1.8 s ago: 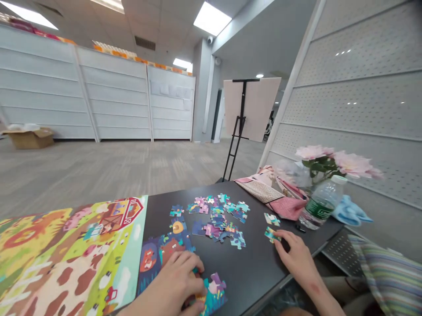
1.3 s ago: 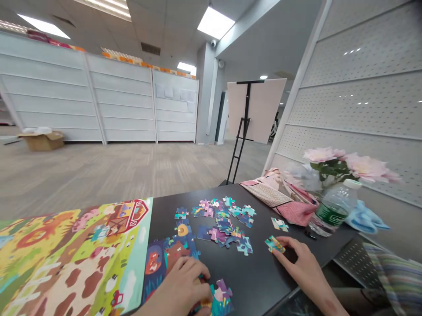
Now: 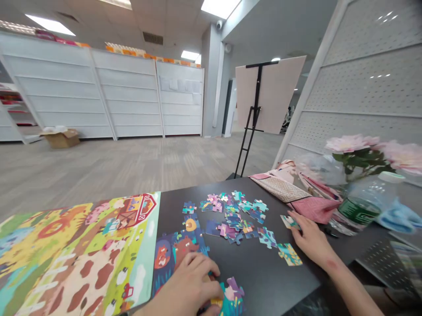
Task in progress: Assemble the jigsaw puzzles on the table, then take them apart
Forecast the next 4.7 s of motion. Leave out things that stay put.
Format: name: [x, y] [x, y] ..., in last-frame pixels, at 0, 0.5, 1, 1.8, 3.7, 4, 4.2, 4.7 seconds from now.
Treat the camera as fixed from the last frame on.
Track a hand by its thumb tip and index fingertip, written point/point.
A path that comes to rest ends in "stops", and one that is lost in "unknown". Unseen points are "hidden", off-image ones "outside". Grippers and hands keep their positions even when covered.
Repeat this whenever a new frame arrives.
yellow and teal leaf-pattern puzzle piece: [289, 255] [289, 255] [289, 255] [289, 255] hidden hidden [272, 272] [284, 267]
white and teal puzzle piece: [289, 222] [286, 232] [244, 263] [246, 256] hidden hidden [255, 272] [267, 267]
left hand: [220, 308]/[221, 300] [217, 304]/[220, 301] [216, 304]/[221, 303] [216, 304]/[222, 302] [218, 303]/[221, 298] [219, 304]/[220, 297] [220, 302]/[220, 296] [218, 293]/[220, 291]
right hand: [291, 227]/[287, 217] [288, 226]/[284, 217] [245, 250]/[244, 249] [251, 250]/[245, 240] unknown

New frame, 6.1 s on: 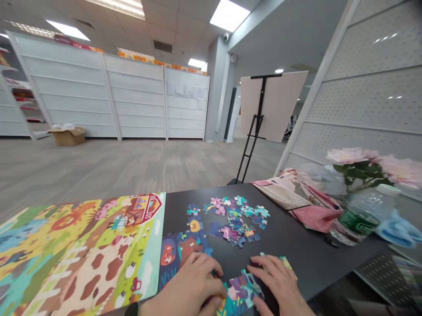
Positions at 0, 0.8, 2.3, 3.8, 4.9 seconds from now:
dark blue puzzle piece: [216, 229] [216, 229] [216, 229] [216, 229] [187, 223]
left hand: [219, 300]/[224, 302] [223, 305]/[240, 298] outside/[206, 305] [171, 279]/[184, 254] [177, 240]/[181, 219]
right hand: [255, 292]/[246, 270] [270, 307]/[254, 284] [236, 271]/[234, 270] [250, 240]/[243, 230] [192, 218]/[189, 214]

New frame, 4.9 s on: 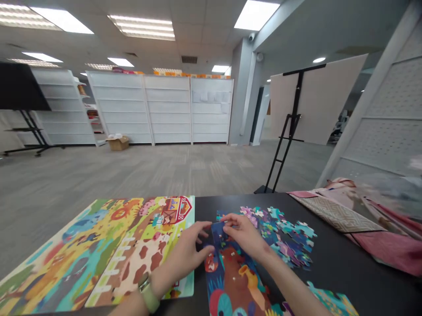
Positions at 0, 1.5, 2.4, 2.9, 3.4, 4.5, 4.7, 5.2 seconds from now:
blue puzzle piece with teal leaves: [221, 216] [221, 216] [222, 215] [233, 218] [260, 233] hidden hidden hidden
left hand: [209, 247]/[213, 227] [209, 255]/[212, 238] [205, 261]/[210, 241] [204, 256]/[209, 239] stops
right hand: [223, 227]/[219, 222] [249, 230]/[235, 217] [223, 220]/[224, 214] [238, 219]/[231, 211] [268, 231]/[258, 225] [260, 231]/[251, 221] [260, 230]/[255, 228] [282, 233]/[272, 228]

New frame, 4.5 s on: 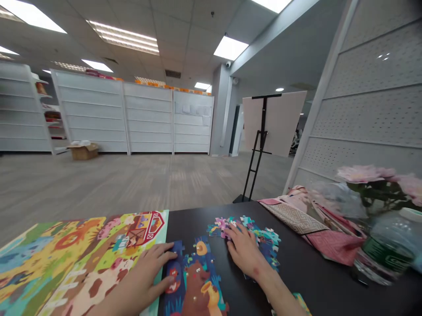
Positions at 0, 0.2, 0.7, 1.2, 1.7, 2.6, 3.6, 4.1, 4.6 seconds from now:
left hand: [172, 275]/[178, 258] [172, 275]/[178, 258] [172, 275]/[178, 258] [172, 274]/[178, 257] [171, 275]/[178, 257] [171, 276]/[178, 257] [174, 280]/[178, 261] [175, 278]/[178, 260] outside/[187, 271]
right hand: [232, 242]/[224, 232] [232, 241]/[227, 239] [252, 241]/[243, 237] [257, 242]/[251, 235] [278, 272]/[270, 259] [287, 278]/[279, 256] unknown

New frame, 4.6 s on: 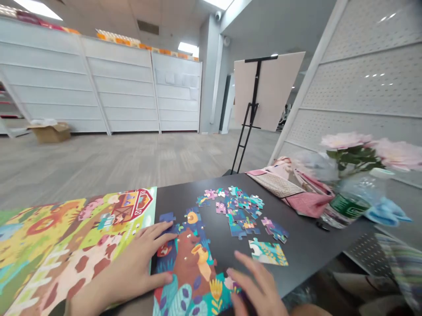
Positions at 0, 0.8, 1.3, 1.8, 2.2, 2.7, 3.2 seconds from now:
yellow and teal leaf-pattern puzzle piece: [276, 254] [264, 271] [259, 276] [268, 265] [274, 257] [281, 249] hidden
white and teal puzzle piece: [259, 251] [249, 270] [244, 278] [253, 266] [259, 257] stops
left hand: [170, 278]/[178, 238] [168, 278]/[177, 238] [168, 278]/[177, 238] [169, 277]/[177, 238] [167, 269]/[173, 233] stops

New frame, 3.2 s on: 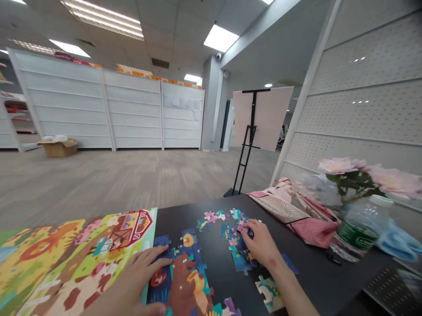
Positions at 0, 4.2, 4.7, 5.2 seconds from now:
right hand: [245, 231]/[240, 228] [272, 219]/[269, 219] [265, 220]/[265, 211] [268, 222]/[265, 220]

